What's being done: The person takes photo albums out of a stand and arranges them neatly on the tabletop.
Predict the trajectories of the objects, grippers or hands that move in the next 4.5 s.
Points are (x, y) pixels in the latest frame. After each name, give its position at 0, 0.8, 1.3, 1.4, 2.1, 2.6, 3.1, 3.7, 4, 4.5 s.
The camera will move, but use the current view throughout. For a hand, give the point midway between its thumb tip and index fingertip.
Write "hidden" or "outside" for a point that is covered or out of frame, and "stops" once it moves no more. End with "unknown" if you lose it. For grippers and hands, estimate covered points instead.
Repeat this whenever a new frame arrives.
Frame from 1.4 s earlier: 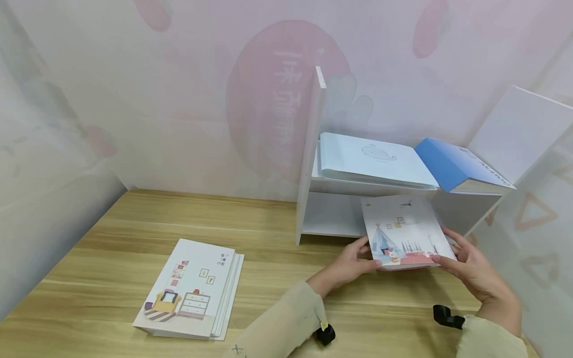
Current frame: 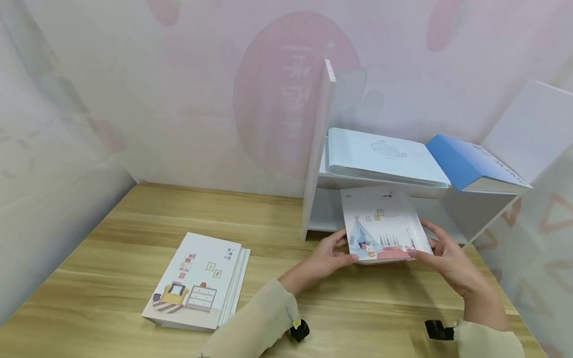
stack of white albums with tent cover: (383, 223) (373, 231) (368, 237) (366, 239) (359, 250) (351, 258) (343, 266) (329, 265) (322, 265) (310, 266)
left hand: (347, 240) (335, 245) (330, 251) (329, 253) (321, 263) (314, 272) (305, 280) (291, 280) (285, 279) (271, 280)
right hand: (408, 233) (397, 243) (391, 251) (389, 253) (381, 266) (373, 275) (365, 281) (350, 281) (345, 282) (331, 283)

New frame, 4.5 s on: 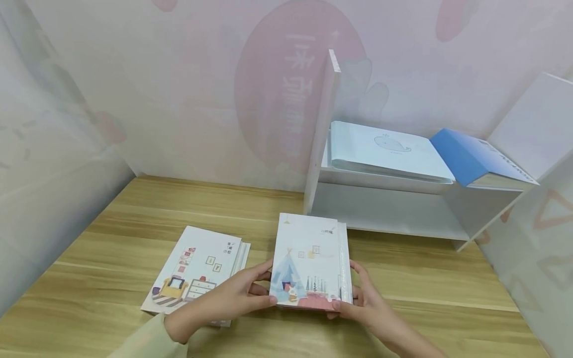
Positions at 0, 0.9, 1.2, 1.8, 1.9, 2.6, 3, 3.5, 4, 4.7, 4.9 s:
stack of white albums with tent cover: (311, 262) (288, 267) (284, 270) (275, 277) (274, 277) (268, 283) (267, 283) (266, 285) (266, 286) stops
left hand: (271, 275) (247, 280) (243, 282) (235, 287) (233, 288) (227, 294) (227, 294) (226, 294) (225, 294) (220, 267) (227, 259)
right hand: (332, 279) (308, 284) (303, 286) (296, 293) (294, 294) (289, 299) (289, 301) (294, 301) (298, 301) (315, 284) (325, 275)

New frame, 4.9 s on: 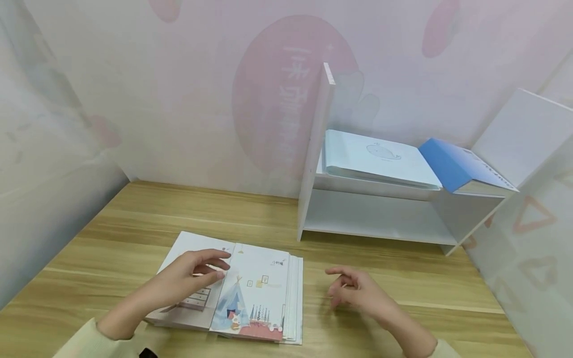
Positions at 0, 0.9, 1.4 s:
left hand: (222, 264) (260, 221) unknown
right hand: (320, 279) (367, 239) unknown

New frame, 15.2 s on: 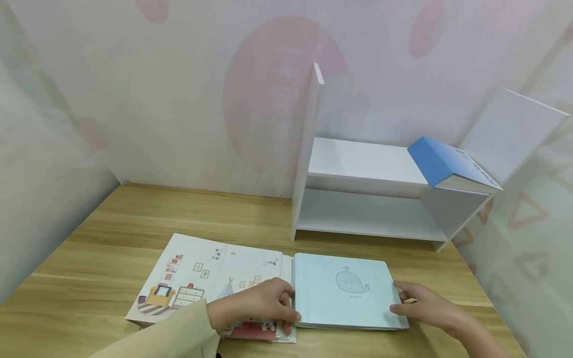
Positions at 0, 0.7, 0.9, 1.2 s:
left hand: (292, 303) (292, 286) (293, 273) unknown
right hand: (385, 292) (394, 276) (403, 264) unknown

